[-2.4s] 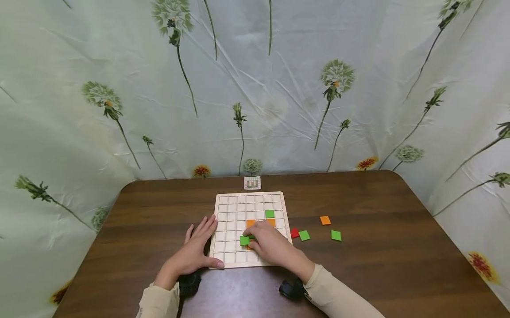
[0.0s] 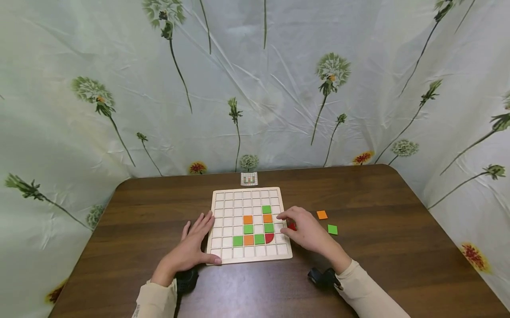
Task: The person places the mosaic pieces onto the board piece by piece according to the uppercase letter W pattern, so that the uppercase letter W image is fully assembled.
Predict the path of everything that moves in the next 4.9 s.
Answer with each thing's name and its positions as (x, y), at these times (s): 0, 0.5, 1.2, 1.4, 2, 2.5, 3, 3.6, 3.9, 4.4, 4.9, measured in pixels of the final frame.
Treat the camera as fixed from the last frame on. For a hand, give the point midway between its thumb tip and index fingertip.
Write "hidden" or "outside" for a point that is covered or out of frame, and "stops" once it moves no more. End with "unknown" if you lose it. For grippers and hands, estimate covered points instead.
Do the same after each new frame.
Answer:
red quarter-circle tile: (292, 227) (292, 227) (291, 226) (291, 226) (292, 225) (291, 224) (281, 221) (253, 228) (243, 232) (233, 236) (228, 239)
right hand: (277, 227) (288, 227) (288, 227) (288, 226) (287, 228) (289, 227) (279, 224) (251, 232) (241, 236) (231, 239) (225, 242)

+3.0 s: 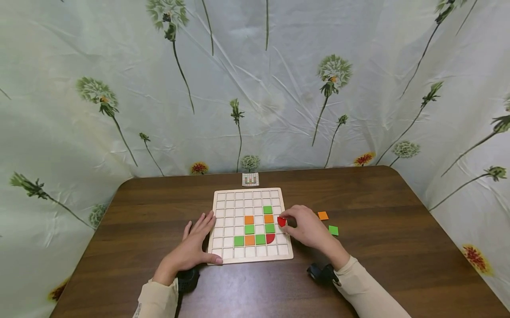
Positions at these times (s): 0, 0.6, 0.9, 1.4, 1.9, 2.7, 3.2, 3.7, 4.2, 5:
red quarter-circle tile: (282, 222) (254, 228) (244, 233) (234, 236) (229, 239) stops
right hand: (280, 225) (252, 232) (242, 236) (232, 239) (226, 242) (227, 244) (228, 243) (232, 238) (254, 228) (290, 226)

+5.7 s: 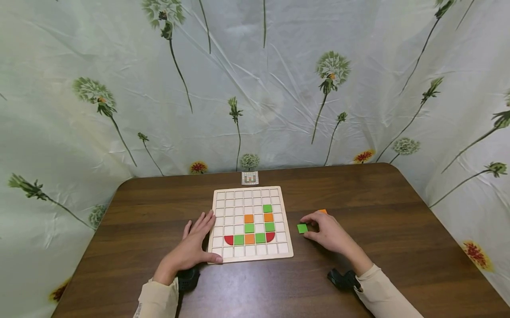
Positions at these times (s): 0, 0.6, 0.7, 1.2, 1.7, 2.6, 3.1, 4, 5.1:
green square tile: (302, 228) (302, 228) (302, 226) (289, 223) (266, 221) (236, 226) (230, 229) stops
right hand: (301, 230) (302, 231) (302, 229) (289, 226) (264, 225) (234, 229) (228, 232) (227, 232) (264, 221)

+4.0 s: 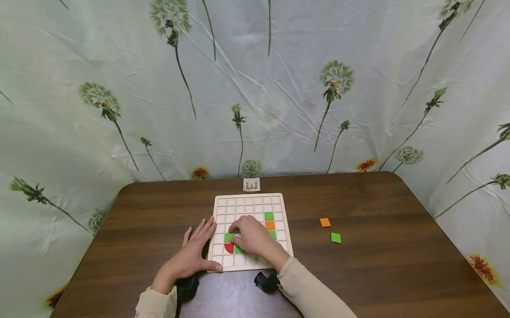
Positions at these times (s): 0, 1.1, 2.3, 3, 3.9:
right hand: (228, 238) (266, 228) (322, 219) stops

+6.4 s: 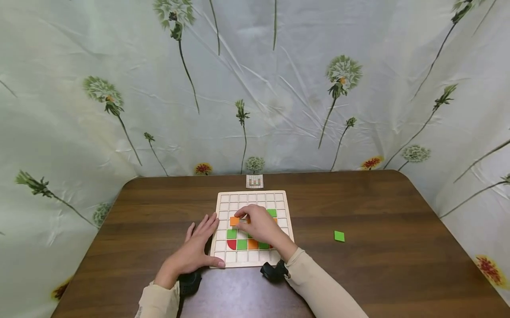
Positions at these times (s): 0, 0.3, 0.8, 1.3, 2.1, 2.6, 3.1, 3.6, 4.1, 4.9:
right hand: (232, 223) (229, 223) (230, 224) (230, 225) (253, 221) (283, 222) (310, 229) (329, 235) (340, 241) (340, 240)

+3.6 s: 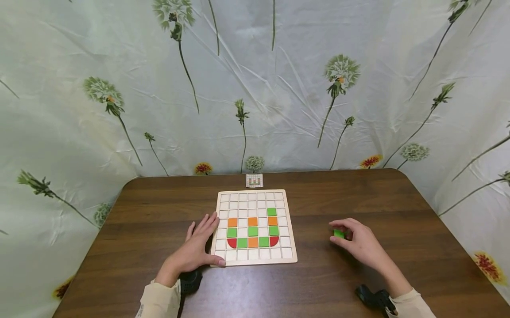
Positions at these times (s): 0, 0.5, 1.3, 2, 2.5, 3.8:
green square tile: (339, 234) (339, 234) (338, 234) (333, 228) (321, 225) (276, 216)
right hand: (328, 233) (340, 239) (339, 238) (335, 232) (323, 229) (275, 220)

